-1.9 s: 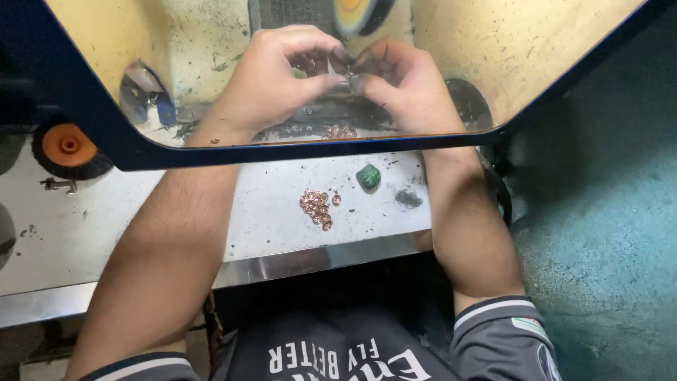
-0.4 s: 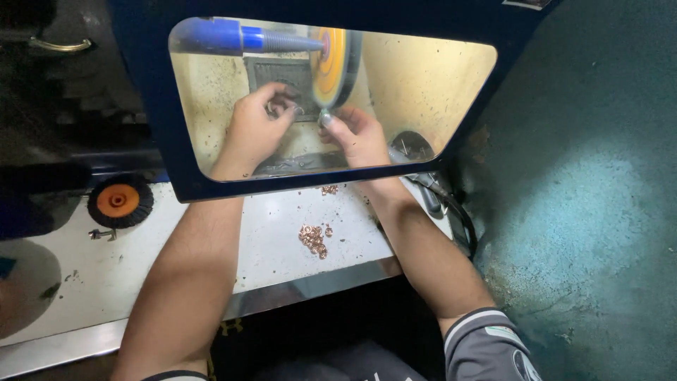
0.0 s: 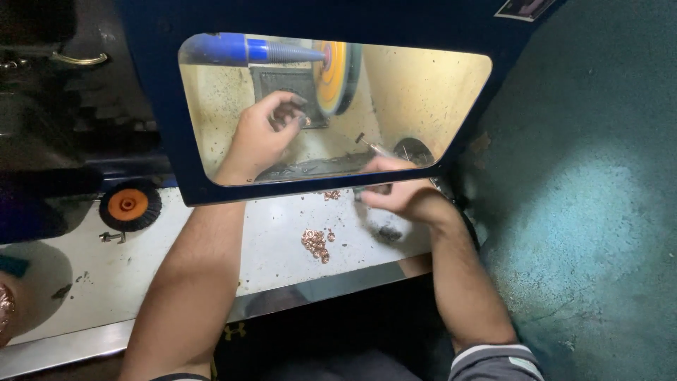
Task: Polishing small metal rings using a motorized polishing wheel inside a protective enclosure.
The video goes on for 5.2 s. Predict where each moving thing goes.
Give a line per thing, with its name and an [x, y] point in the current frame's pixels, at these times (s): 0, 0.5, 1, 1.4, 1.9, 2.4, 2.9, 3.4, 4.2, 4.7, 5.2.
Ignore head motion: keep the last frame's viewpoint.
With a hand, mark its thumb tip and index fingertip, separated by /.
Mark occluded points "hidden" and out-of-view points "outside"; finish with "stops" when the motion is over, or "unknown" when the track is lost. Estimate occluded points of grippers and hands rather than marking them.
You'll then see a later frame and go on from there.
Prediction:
green polishing compound block: [362, 195] [362, 222] stops
small copper-colored ring: [305, 117] [316, 123] [325, 122] [326, 121] [329, 120] [333, 122] [326, 125] stops
left hand: [299, 122]/[305, 101] [309, 128]/[313, 107] [319, 123]/[320, 114] [323, 119]/[325, 112] [323, 119]/[324, 114] [327, 121]/[328, 116] [319, 122]/[319, 122] [317, 121]/[326, 116] [321, 118]/[323, 112] [317, 118]/[318, 113] [314, 124]/[317, 118]
right hand: [358, 199]/[363, 183] [317, 132]/[321, 121] [325, 125]/[323, 126] [327, 128]/[333, 127] [329, 121]/[333, 125] [333, 131]/[337, 129] [322, 131]/[328, 128] [316, 135]/[317, 128] [325, 120]/[331, 123] [322, 123]/[328, 127] [315, 137]/[326, 130]

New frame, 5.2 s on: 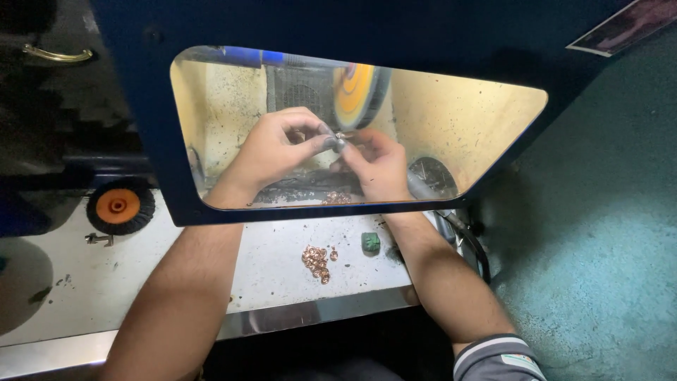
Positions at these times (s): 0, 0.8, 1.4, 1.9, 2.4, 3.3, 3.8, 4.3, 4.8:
left hand: [331, 138]/[334, 132] [333, 142]/[340, 131] [335, 141]/[336, 135] [335, 131]/[335, 127] [339, 127]/[332, 128] [340, 131]/[339, 125] [334, 133]/[337, 126] [341, 131]/[339, 129] [340, 144]/[340, 135]
right hand: [330, 149]/[343, 142] [341, 145]/[348, 135] [335, 145]/[337, 140] [342, 138]/[343, 138] [342, 130]/[342, 138] [346, 131]/[342, 137] [341, 136]/[342, 141] [348, 132]/[344, 134] [340, 141]/[344, 142]

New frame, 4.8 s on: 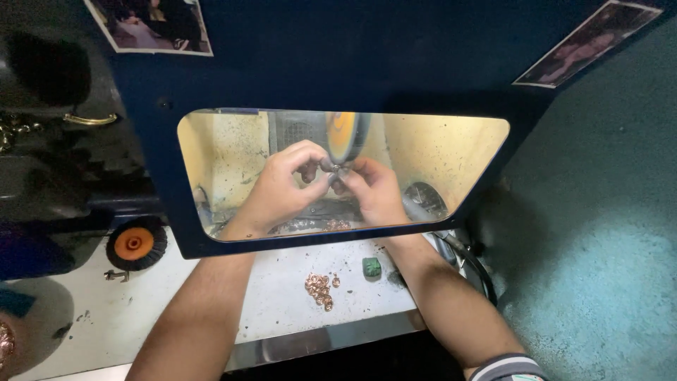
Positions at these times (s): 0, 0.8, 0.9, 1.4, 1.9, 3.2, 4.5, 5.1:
small copper-colored ring: [338, 168] [335, 164] [332, 162] [332, 171] [336, 170] [327, 160] [334, 162] [342, 186]
left hand: [331, 177]/[331, 169] [334, 164]/[333, 159] [333, 163]/[335, 158] [327, 173]/[326, 168] [333, 167]/[336, 165] [333, 160]/[333, 157] [330, 160]/[334, 157] [334, 187]/[336, 182]
right hand: [333, 174]/[337, 174] [338, 165]/[335, 166] [336, 164]/[332, 166] [328, 185]/[332, 171] [339, 175]/[345, 165] [332, 163]/[334, 168] [334, 170]/[337, 172] [337, 205]/[336, 197]

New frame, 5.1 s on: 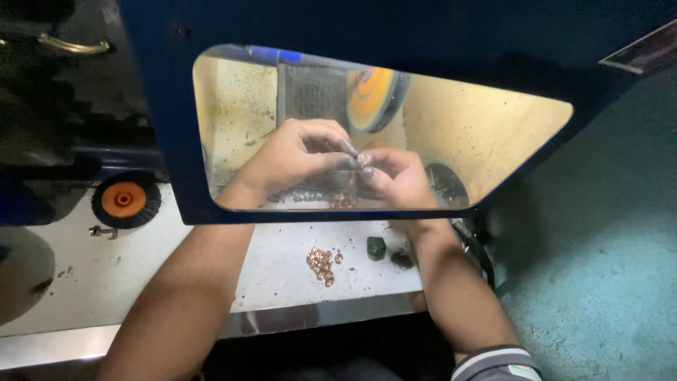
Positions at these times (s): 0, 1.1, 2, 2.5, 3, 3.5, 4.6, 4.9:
green polishing compound block: [377, 248] [378, 251] [367, 144] [377, 250] hidden hidden [377, 253] [377, 253]
small copper-colored ring: [338, 258] [338, 258] [338, 258] [338, 258] [339, 257] [341, 255] [355, 154] [355, 152]
left hand: [355, 161]/[358, 155] [339, 138]/[340, 142] [350, 146]/[350, 139] [341, 139]/[345, 141] [342, 140]/[346, 142] [342, 142]/[346, 143] [346, 157]/[354, 148] [345, 154]/[353, 149]
right hand: [355, 180]/[353, 172] [375, 271]/[371, 249] [356, 146]/[365, 137] [366, 266]/[366, 233] [340, 260]/[332, 254] [344, 261]/[339, 250] [355, 159]/[361, 142] [346, 161]/[352, 141]

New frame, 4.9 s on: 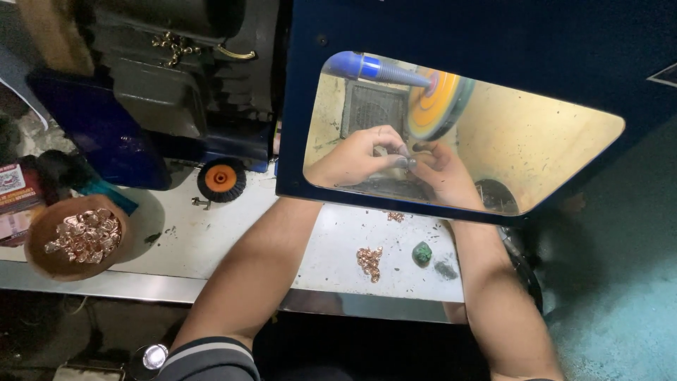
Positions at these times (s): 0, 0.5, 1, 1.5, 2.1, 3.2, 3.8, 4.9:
small copper-colored ring: [410, 159] [410, 150] [416, 146] [419, 149] [415, 157] [415, 148] stops
left hand: [403, 157]/[410, 154] [405, 147]/[410, 142] [410, 142]/[411, 136] [414, 145]/[418, 143] [413, 156]/[421, 150] [408, 140]/[411, 138] [408, 138]/[413, 135] [408, 138]/[412, 132]
right hand: [402, 165]/[408, 149] [410, 155]/[406, 155] [421, 144]/[422, 149] [418, 149]/[425, 155] [407, 165]/[410, 163] [414, 143]/[419, 152] [410, 148]/[417, 158] [415, 145]/[415, 146]

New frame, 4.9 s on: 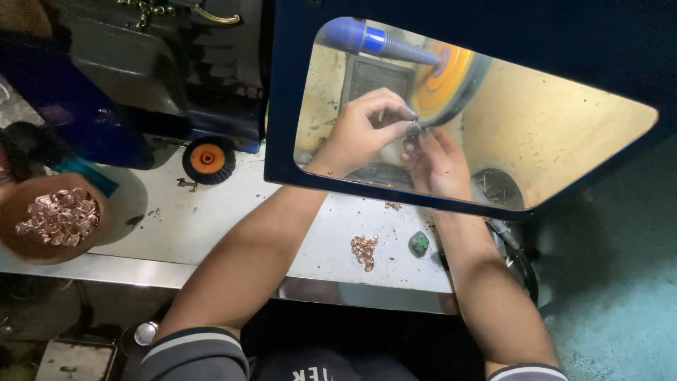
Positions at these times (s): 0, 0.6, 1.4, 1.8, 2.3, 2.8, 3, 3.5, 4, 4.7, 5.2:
small copper-colored ring: [418, 127] [419, 129] [418, 127] [418, 131] [414, 125] [416, 129] [417, 130] [415, 131] [417, 129] [413, 134] [411, 142]
left hand: [411, 123]/[416, 116] [415, 131]/[416, 125] [412, 123]/[415, 119] [410, 133]/[412, 127] [413, 128]/[413, 123] [415, 124]/[419, 122] [419, 126]/[419, 121] [417, 126]/[419, 124] [418, 127]/[418, 123] [418, 132]/[419, 124] [406, 139]/[413, 133]
right hand: [418, 130]/[418, 131] [423, 131]/[421, 134] [419, 128]/[415, 131] [418, 137]/[417, 133] [411, 129]/[410, 134] [407, 132]/[408, 129] [413, 135]/[418, 131] [418, 132]/[428, 131] [419, 130]/[419, 135] [400, 151]/[406, 147] [413, 147]/[412, 139]

